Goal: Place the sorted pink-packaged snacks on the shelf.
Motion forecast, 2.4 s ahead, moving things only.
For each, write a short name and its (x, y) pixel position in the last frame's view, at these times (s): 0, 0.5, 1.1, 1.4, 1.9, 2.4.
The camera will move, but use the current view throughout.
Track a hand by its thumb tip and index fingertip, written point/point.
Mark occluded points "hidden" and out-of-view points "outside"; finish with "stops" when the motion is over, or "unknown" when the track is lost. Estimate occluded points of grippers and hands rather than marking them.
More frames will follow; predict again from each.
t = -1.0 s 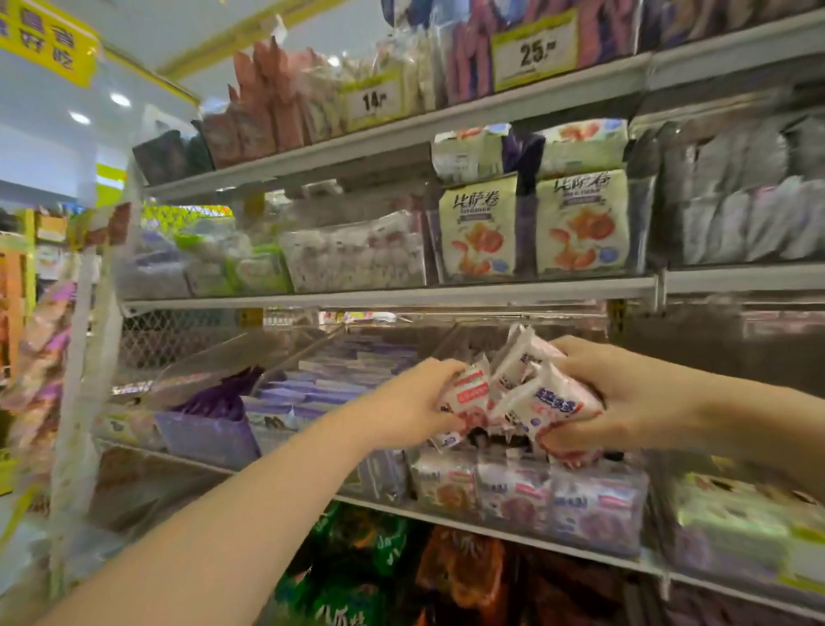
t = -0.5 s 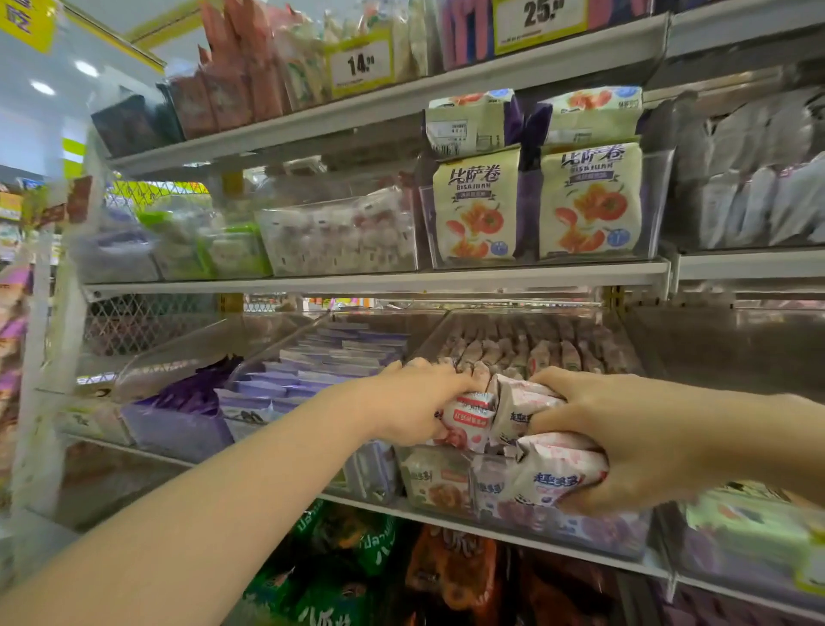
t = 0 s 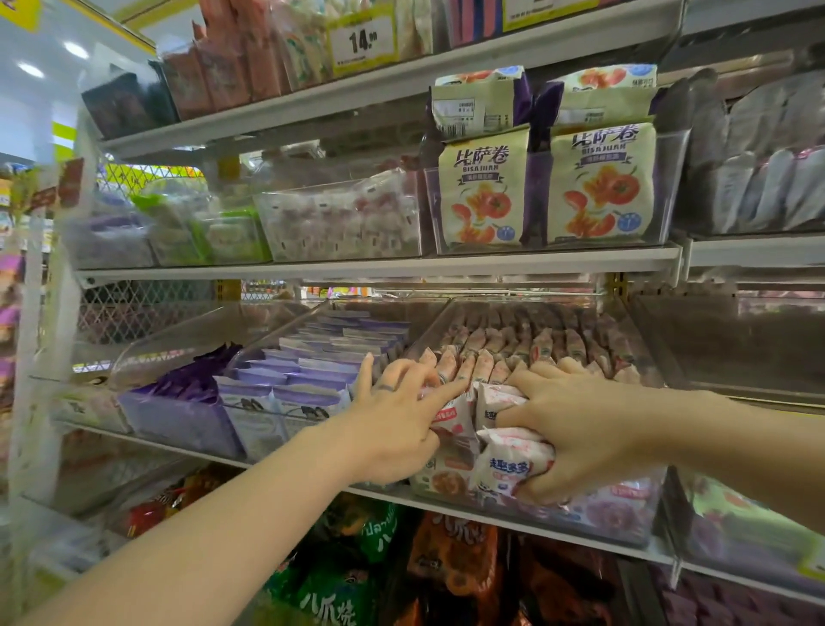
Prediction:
pink and white snack packets: (512, 454) (579, 418) (593, 404) (574, 423) (572, 433) hidden
pink and white snack packet: (452, 416) (511, 415) (541, 429) stops
left hand: (432, 421)/(466, 369) (514, 397)/(531, 366) (533, 429)/(536, 390) (521, 417)/(525, 389) (532, 453)/(532, 398) (528, 425)/(532, 378)
right hand: (512, 495)/(500, 449) (573, 456)/(568, 426) (591, 418)/(602, 396) (585, 425)/(554, 382) (556, 445)/(548, 374) (540, 432)/(541, 377)

